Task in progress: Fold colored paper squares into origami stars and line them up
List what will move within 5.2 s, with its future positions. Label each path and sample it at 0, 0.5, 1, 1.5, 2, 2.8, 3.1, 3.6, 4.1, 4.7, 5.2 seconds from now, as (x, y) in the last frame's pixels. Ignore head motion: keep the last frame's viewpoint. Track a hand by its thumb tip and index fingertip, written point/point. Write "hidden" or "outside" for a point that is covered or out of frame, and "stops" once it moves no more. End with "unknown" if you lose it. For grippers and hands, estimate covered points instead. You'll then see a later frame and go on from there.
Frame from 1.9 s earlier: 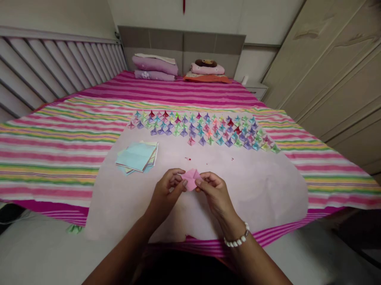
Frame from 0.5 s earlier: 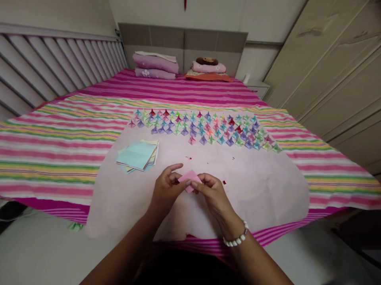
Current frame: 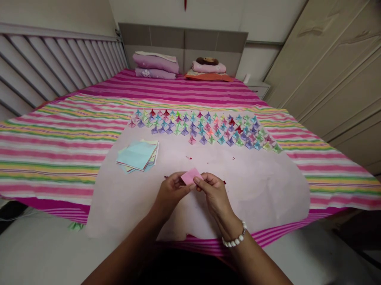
pink origami paper: (191, 177) (189, 174) (189, 192) (190, 184) (189, 185) (189, 186) (189, 183) (188, 183) (191, 183) (192, 187) (191, 184)
left hand: (195, 184)/(190, 172) (187, 175)/(185, 172) (196, 188)/(195, 188) (186, 178)/(194, 179) (189, 183)/(191, 183) (191, 187)/(188, 187) (193, 186)/(191, 178) (184, 177)/(187, 177) (187, 183)/(192, 179) (188, 185)/(189, 184) (189, 183)/(189, 181)
right hand: (194, 178)/(197, 184) (194, 184)/(193, 184) (196, 186)/(197, 183) (198, 178)/(201, 178) (192, 184)/(192, 181) (193, 184)/(192, 181) (191, 184)/(193, 187) (195, 180)/(195, 183) (195, 178)/(195, 187) (194, 181)/(196, 189) (190, 186)/(191, 185)

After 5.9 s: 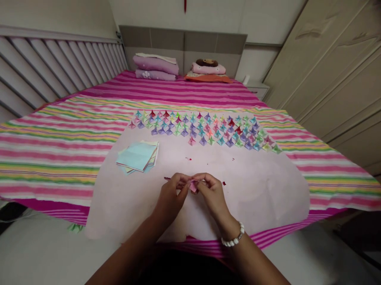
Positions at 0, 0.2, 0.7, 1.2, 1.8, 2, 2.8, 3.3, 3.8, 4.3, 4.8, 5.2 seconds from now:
pink origami paper: (193, 185) (195, 182) (190, 178) (188, 181) (185, 185) (190, 180) (189, 184) (189, 187) (191, 182) (189, 183) (191, 178) (194, 183)
left hand: (189, 184)/(192, 182) (187, 188)/(197, 187) (187, 181)/(189, 183) (192, 180)/(187, 170) (185, 173)/(181, 185) (185, 177)/(184, 174) (191, 185)/(190, 183) (188, 184)/(188, 184) (193, 186)/(186, 183) (186, 181)/(182, 170) (187, 182)/(187, 179) (191, 184)/(194, 187)
right hand: (194, 182)/(194, 180) (195, 181)/(195, 180) (190, 184)/(190, 185) (187, 186)/(191, 191) (184, 189)/(190, 196) (187, 185)/(192, 193) (191, 186)/(191, 182) (192, 186)/(193, 184) (192, 186)/(193, 179) (191, 184)/(195, 172) (196, 186)/(195, 169) (194, 184)/(195, 183)

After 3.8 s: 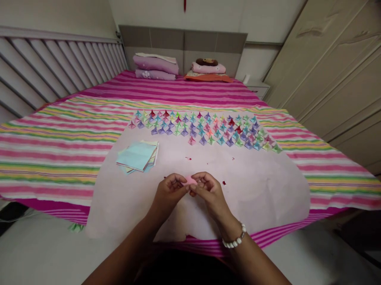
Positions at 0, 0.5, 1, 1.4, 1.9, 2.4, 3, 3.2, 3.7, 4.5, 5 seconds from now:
left hand: (193, 186)/(186, 183) (186, 180)/(182, 170) (187, 182)/(187, 179) (191, 184)/(193, 187) (188, 182)/(186, 182) (188, 182)/(188, 186) (193, 186)/(191, 181) (193, 186)/(191, 181) (192, 187)/(191, 185) (186, 176)/(185, 184) (188, 172)/(185, 182)
right hand: (191, 185)/(193, 179) (191, 184)/(195, 172) (195, 186)/(195, 168) (194, 184)/(194, 183) (190, 186)/(191, 181) (192, 187)/(193, 183) (193, 182)/(193, 180) (191, 182)/(193, 181) (190, 184)/(191, 182) (194, 177)/(191, 173) (191, 176)/(190, 171)

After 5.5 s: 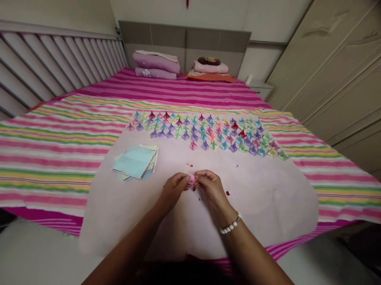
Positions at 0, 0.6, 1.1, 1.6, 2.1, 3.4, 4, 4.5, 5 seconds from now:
pink origami paper: (191, 180) (189, 167) (189, 168) (189, 168) (190, 168) (167, 143) (144, 133) stops
left hand: (190, 176)/(190, 179) (189, 168)/(190, 168) (188, 168)/(190, 167) (187, 168)/(187, 169) (182, 169)/(186, 168) (161, 148)/(163, 148) (141, 136)/(142, 137) (138, 141)/(136, 140) (146, 172)/(137, 160)
right hand: (195, 176)/(196, 175) (191, 167)/(190, 164) (192, 167)/(189, 167) (194, 166)/(191, 168) (197, 169)/(195, 168) (201, 167)/(199, 163) (199, 165)/(198, 163) (199, 164)/(198, 163) (197, 167)/(195, 166)

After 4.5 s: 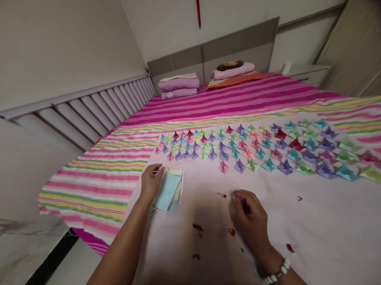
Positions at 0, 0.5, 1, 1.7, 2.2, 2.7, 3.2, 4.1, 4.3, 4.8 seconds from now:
light blue paper square: (167, 191) (167, 191) (161, 192) (133, 190) (118, 245) outside outside outside outside outside
left hand: (163, 167)/(162, 165) (173, 202)/(164, 187) (166, 200)/(162, 187) (136, 191)/(138, 193) (147, 206)/(152, 201) (192, 258)/(199, 252) (200, 247)/(205, 231) (198, 238)/(201, 222) (200, 248)/(206, 230) (208, 263)/(217, 243)
right hand: (236, 197)/(234, 195) (233, 200)/(231, 198) (234, 201)/(230, 198) (232, 202)/(229, 200) (215, 223)/(215, 215) (220, 249)/(225, 242) (220, 246)/(221, 239) (233, 269)/(223, 236) (229, 275)/(210, 259) (219, 267)/(220, 269)

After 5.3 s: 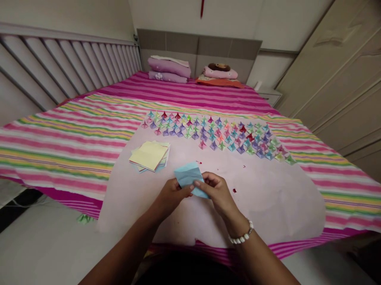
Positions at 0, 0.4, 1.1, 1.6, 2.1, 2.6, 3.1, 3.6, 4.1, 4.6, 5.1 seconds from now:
light blue paper square: (190, 178) (195, 178) (198, 183) (200, 189) (198, 184) (197, 189) (198, 191) (199, 187) (199, 188) (194, 191) (198, 188)
left hand: (197, 186)/(196, 188) (191, 181)/(182, 176) (190, 183)/(191, 177) (194, 184)/(191, 189) (193, 181)/(188, 189) (192, 182)/(187, 193) (193, 184)/(187, 196) (194, 182)/(188, 191) (199, 183)/(197, 178) stops
right hand: (195, 182)/(196, 179) (197, 179)/(197, 176) (204, 174)/(205, 178) (198, 176)/(201, 178) (195, 185)/(197, 181) (207, 172)/(203, 182) (204, 175)/(202, 180) (197, 183)/(198, 179) (198, 183)/(196, 182) (200, 187)/(192, 183) (202, 183)/(200, 179)

